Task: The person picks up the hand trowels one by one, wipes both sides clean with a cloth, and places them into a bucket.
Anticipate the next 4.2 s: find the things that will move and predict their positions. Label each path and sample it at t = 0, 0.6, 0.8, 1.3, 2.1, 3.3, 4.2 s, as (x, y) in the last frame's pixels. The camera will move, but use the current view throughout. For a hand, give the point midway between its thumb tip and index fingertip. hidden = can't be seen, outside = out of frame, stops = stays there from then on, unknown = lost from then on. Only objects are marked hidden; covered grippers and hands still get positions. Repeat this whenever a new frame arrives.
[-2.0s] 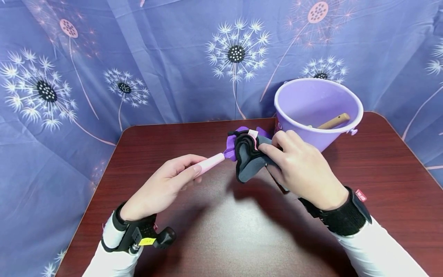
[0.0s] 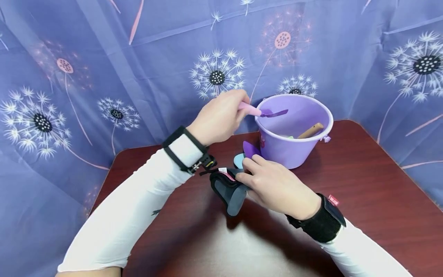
purple trowel with pink handle: (261, 114) (268, 122) (272, 121) (262, 119) stops
light blue trowel: (240, 162) (240, 162) (240, 162) (240, 162) (240, 162) (245, 174) hidden
dark gray folded cloth: (230, 189) (230, 192) (230, 192) (230, 190) (239, 152) (238, 141) (234, 149)
left hand: (250, 110) (270, 119) (274, 124) (265, 115) (215, 161) (267, 194) unknown
right hand: (244, 185) (245, 186) (245, 186) (245, 187) (258, 152) (257, 145) (253, 152)

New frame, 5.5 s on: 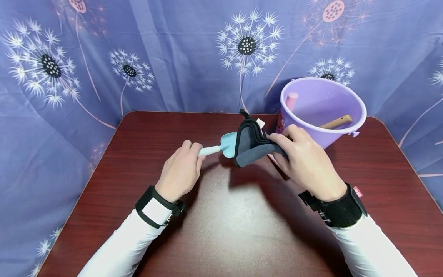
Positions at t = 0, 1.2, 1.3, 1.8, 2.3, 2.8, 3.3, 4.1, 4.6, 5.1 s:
light blue trowel: (217, 148) (228, 144) (228, 143) (231, 142) (234, 147) (231, 149) (231, 146) (231, 142) (231, 142) (230, 145)
dark gray folded cloth: (254, 145) (257, 142) (259, 140) (264, 134) (258, 141) (250, 145) (252, 144) (263, 132) (257, 135) (249, 143)
left hand: (205, 156) (211, 150) (210, 150) (213, 149) stops
right hand: (274, 144) (276, 138) (278, 137) (283, 137) (274, 142) (265, 145) (270, 141) (281, 136) (274, 142) (265, 146)

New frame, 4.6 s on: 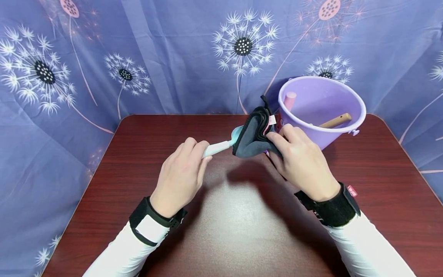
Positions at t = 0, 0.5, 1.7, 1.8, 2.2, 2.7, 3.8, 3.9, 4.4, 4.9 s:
light blue trowel: (228, 144) (227, 147) (227, 141) (227, 141) (228, 142) (225, 144) (214, 139) (213, 138) (212, 134) (225, 140)
dark gray folded cloth: (255, 136) (247, 144) (261, 131) (260, 131) (257, 133) (245, 140) (238, 146) (236, 149) (238, 149) (255, 140)
left hand: (211, 152) (213, 154) (209, 150) (209, 150) (210, 152) (210, 152) (205, 150) (204, 149) (200, 148) (212, 156)
right hand: (272, 142) (263, 147) (279, 137) (279, 137) (275, 138) (264, 144) (259, 150) (260, 150) (261, 150) (274, 136)

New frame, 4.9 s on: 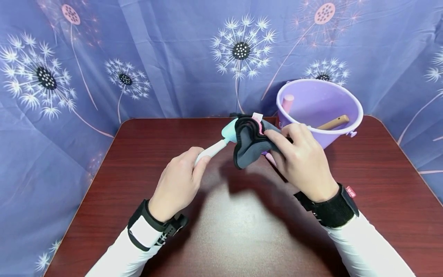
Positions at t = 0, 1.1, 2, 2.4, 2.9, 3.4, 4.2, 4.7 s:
light blue trowel: (224, 142) (231, 152) (230, 153) (232, 154) (233, 153) stops
dark gray folded cloth: (253, 142) (254, 143) (250, 149) (253, 146) (257, 142) (261, 140) (265, 138) (265, 137)
left hand: (211, 158) (221, 172) (219, 173) (219, 176) (219, 177) (219, 175) stops
right hand: (272, 138) (270, 140) (266, 143) (269, 141) (273, 138) (278, 135) (282, 134) (282, 135)

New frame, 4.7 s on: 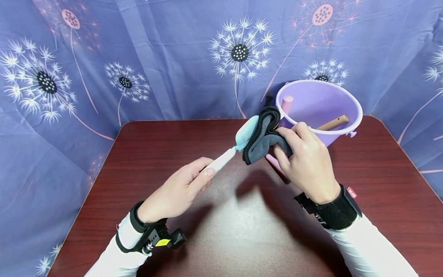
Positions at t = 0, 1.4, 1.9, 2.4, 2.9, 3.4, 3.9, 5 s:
dark gray folded cloth: (264, 138) (250, 148) (254, 146) (263, 141) (266, 141) (257, 147) (255, 149) (264, 144)
right hand: (281, 136) (265, 147) (269, 144) (280, 137) (282, 138) (271, 146) (269, 147) (277, 140)

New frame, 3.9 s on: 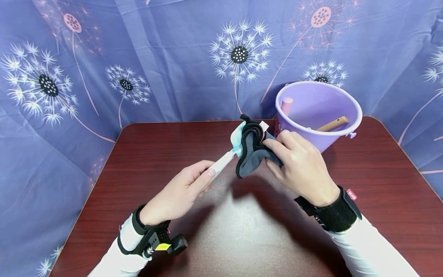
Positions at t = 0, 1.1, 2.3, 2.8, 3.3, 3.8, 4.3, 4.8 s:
dark gray folded cloth: (255, 150) (264, 145) (251, 151) (246, 156) (250, 152) (261, 145) (264, 144) (254, 150)
right hand: (268, 148) (277, 141) (266, 150) (259, 155) (263, 148) (274, 141) (278, 140) (267, 148)

